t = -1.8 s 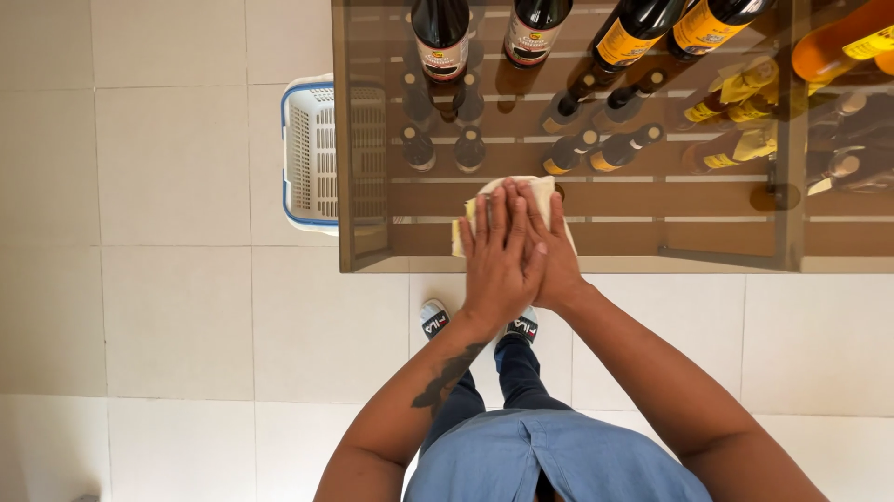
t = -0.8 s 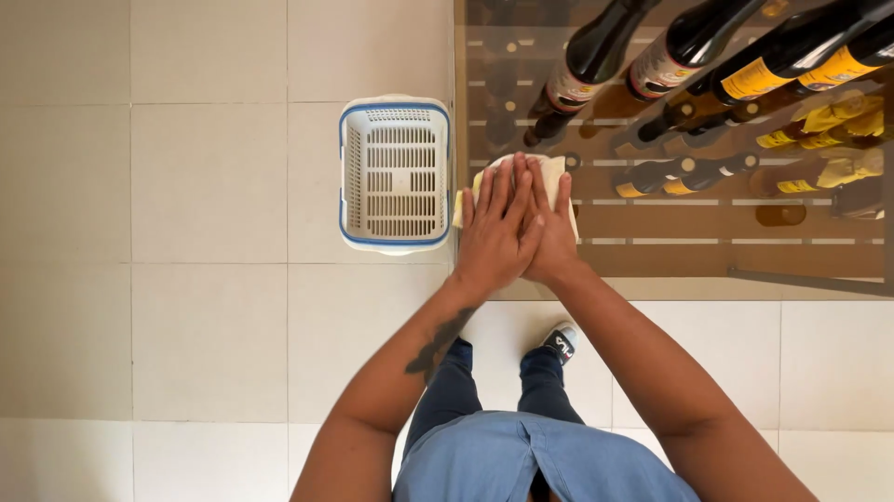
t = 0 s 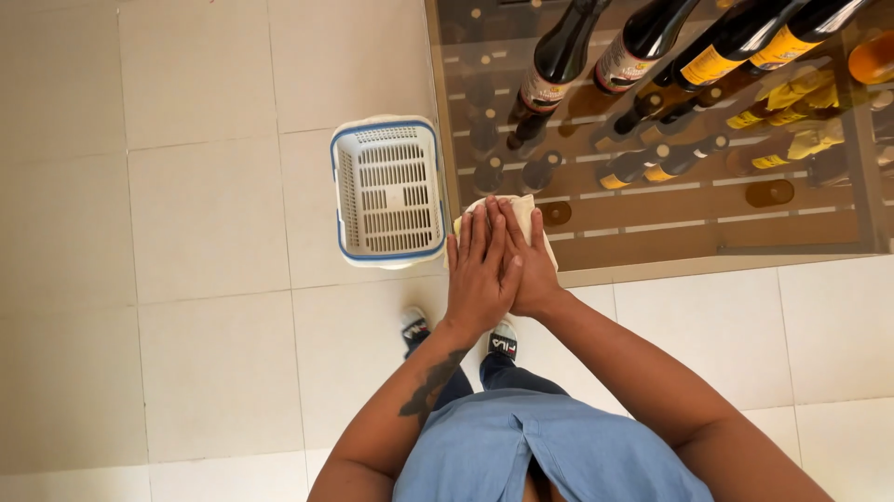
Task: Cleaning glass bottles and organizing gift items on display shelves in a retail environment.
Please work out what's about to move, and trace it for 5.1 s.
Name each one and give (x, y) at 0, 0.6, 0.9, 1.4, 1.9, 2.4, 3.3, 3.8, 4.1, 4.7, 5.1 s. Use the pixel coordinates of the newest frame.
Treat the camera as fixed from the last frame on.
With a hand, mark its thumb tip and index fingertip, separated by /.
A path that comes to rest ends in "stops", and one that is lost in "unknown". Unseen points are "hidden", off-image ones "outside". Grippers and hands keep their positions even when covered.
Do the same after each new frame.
pale yellow cleaning cloth: (506, 231) (484, 161) (477, 205) (480, 178) (452, 85) (448, 77) outside outside outside outside outside
left hand: (519, 257)/(502, 213) (494, 188)/(501, 144) (486, 232)/(499, 189) (478, 199)/(495, 159) (445, 107)/(473, 77) (442, 88)/(471, 61) outside outside outside outside outside
right hand: (490, 263)/(477, 210) (463, 196)/(477, 135) (452, 234)/(473, 174) (453, 203)/(478, 144) (423, 109)/(457, 56) (423, 95)/(459, 41) outside outside outside outside outside

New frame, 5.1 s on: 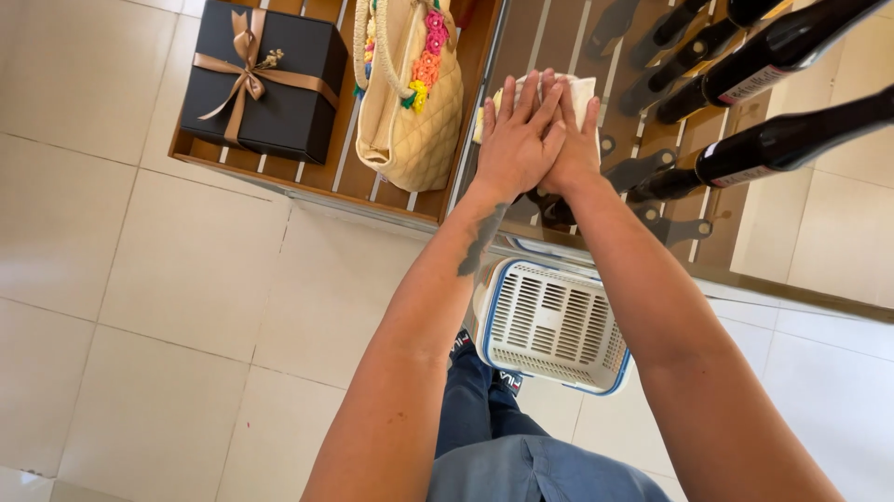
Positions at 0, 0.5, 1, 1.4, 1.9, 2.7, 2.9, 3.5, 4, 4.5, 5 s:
pale yellow cleaning cloth: (541, 113) (539, 204) (524, 129) (544, 61) (519, 127) outside (543, 12) (475, 170) (502, 116) outside outside
left hand: (559, 131)/(557, 88) (555, 223)/(551, 180) (534, 154)/(543, 107) (551, 78)/(564, 32) (524, 153)/(535, 104) (560, 5)/outside (551, 32)/outside (482, 197)/(499, 153) (507, 140)/(526, 100) (557, 7)/outside outside
right hand: (530, 156)/(530, 87) (528, 234)/(524, 175) (502, 164)/(517, 101) (517, 103)/(542, 34) (495, 157)/(509, 95) (525, 28)/outside (513, 59)/outside (457, 198)/(476, 143) (473, 144)/(501, 88) (513, 19)/outside (519, 7)/outside

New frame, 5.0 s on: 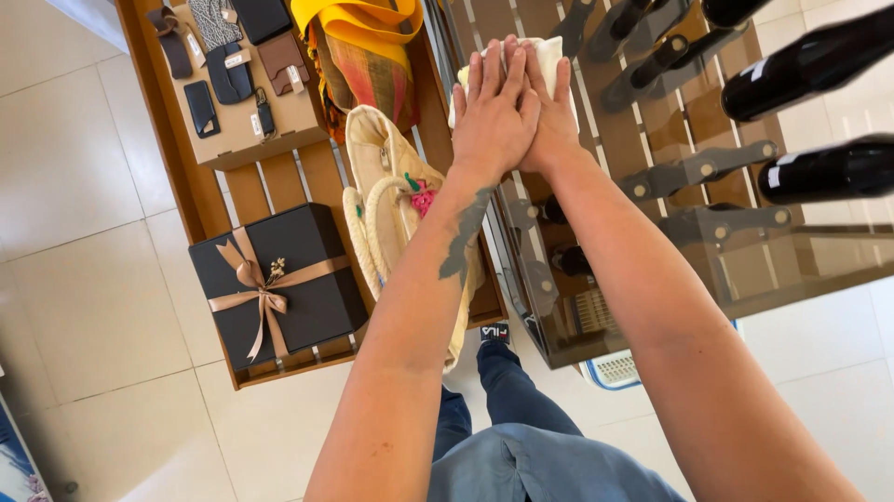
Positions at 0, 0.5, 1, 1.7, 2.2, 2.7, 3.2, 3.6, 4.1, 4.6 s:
pale yellow cleaning cloth: (514, 81) (541, 282) (494, 390) (439, 388) (343, 380) (312, 321) (282, 404) (226, 399) (197, 332) (159, 319)
left hand: (532, 96)/(518, 50) (551, 304)/(541, 260) (425, 387)/(388, 343) (382, 333)/(354, 291) (318, 356)/(315, 336) (325, 379)/(313, 356) (278, 389)/(292, 374) (221, 392)/(230, 379) (189, 342)/(194, 318) (168, 322)/(185, 297)
right hand: (496, 131)/(494, 54) (516, 309)/(512, 252) (499, 392)/(520, 355) (450, 407)/(438, 369) (336, 399)/(341, 346) (329, 336)/(308, 329) (258, 420)/(258, 396) (218, 420)/(226, 381) (192, 345)/(213, 317) (119, 339)/(148, 322)

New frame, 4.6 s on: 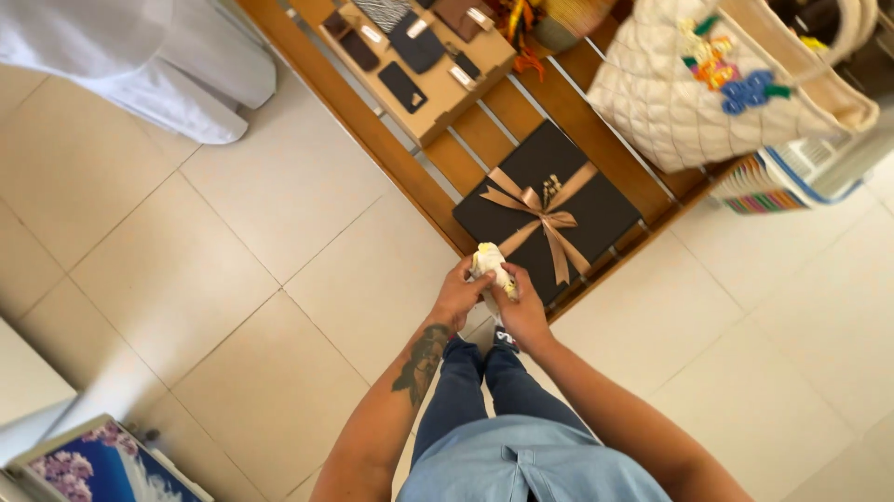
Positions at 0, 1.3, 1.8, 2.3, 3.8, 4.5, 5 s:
pale yellow cleaning cloth: (490, 271) (446, 217) (436, 171) (432, 129) (432, 161) (447, 140) (454, 141)
left hand: (491, 275)/(479, 257) (453, 192)/(449, 188) (410, 165)/(407, 165) (392, 92)/(396, 93) (392, 129)/(422, 121) (438, 100)/(456, 80) (420, 144)/(449, 128)
right hand: (489, 288)/(498, 268) (450, 211)/(462, 199) (443, 170)/(457, 154) (435, 137)/(444, 125) (438, 167)/(446, 163) (441, 155)/(449, 152) (420, 174)/(435, 155)

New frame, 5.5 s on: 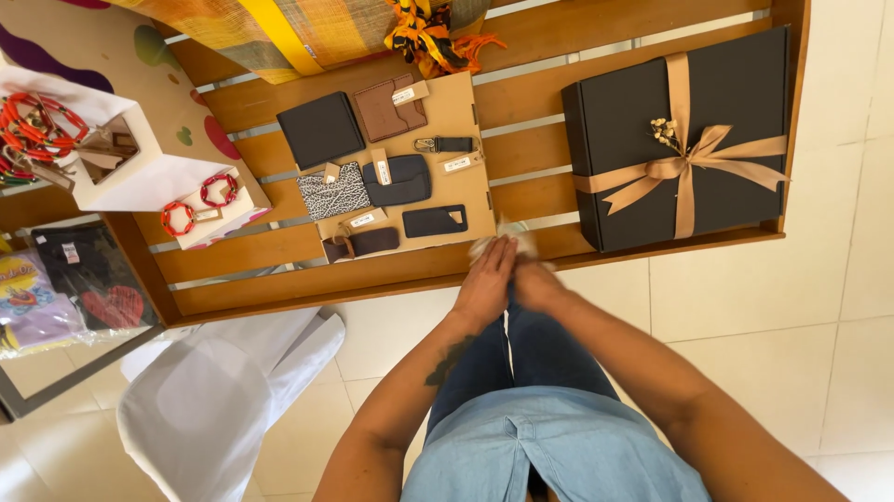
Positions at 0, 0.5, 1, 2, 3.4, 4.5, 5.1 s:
pale yellow cleaning cloth: (503, 247) (511, 252) (444, 267) (296, 277) (296, 271) (221, 337) outside
left hand: (503, 281)/(514, 239) (492, 286)/(506, 255) (421, 305)/(432, 271) (290, 305)/(270, 279) (292, 301)/(288, 276) (209, 344)/(197, 332) outside
right hand: (521, 280)/(516, 276) (522, 284)/(508, 262) (455, 293)/(439, 273) (305, 298)/(294, 292) (308, 299)/(294, 279) (221, 342)/(211, 325) outside

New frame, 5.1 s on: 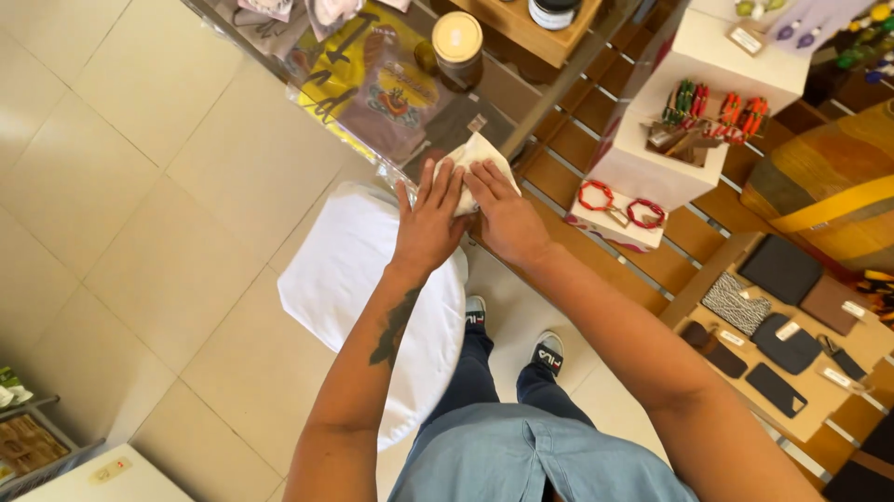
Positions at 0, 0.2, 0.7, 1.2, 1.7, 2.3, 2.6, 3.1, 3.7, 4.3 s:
pale yellow cleaning cloth: (472, 170) (458, 155) (454, 147) (450, 169) (450, 166) (449, 165) (438, 163) (382, 119) (385, 115) (373, 111)
left hand: (466, 220)/(461, 171) (452, 191)/(447, 149) (452, 187)/(439, 143) (450, 207)/(436, 166) (437, 202)/(435, 158) (429, 195)/(437, 153) (420, 191)/(430, 148) (367, 150)/(379, 109) (364, 141)/(376, 102) (348, 132)/(362, 86)
right hand: (483, 205)/(465, 175) (469, 183)/(453, 150) (462, 181)/(447, 147) (463, 204)/(442, 170) (448, 196)/(436, 164) (445, 195)/(439, 161) (430, 192)/(431, 156) (371, 148)/(378, 115) (368, 140)/(375, 107) (350, 149)/(361, 119)

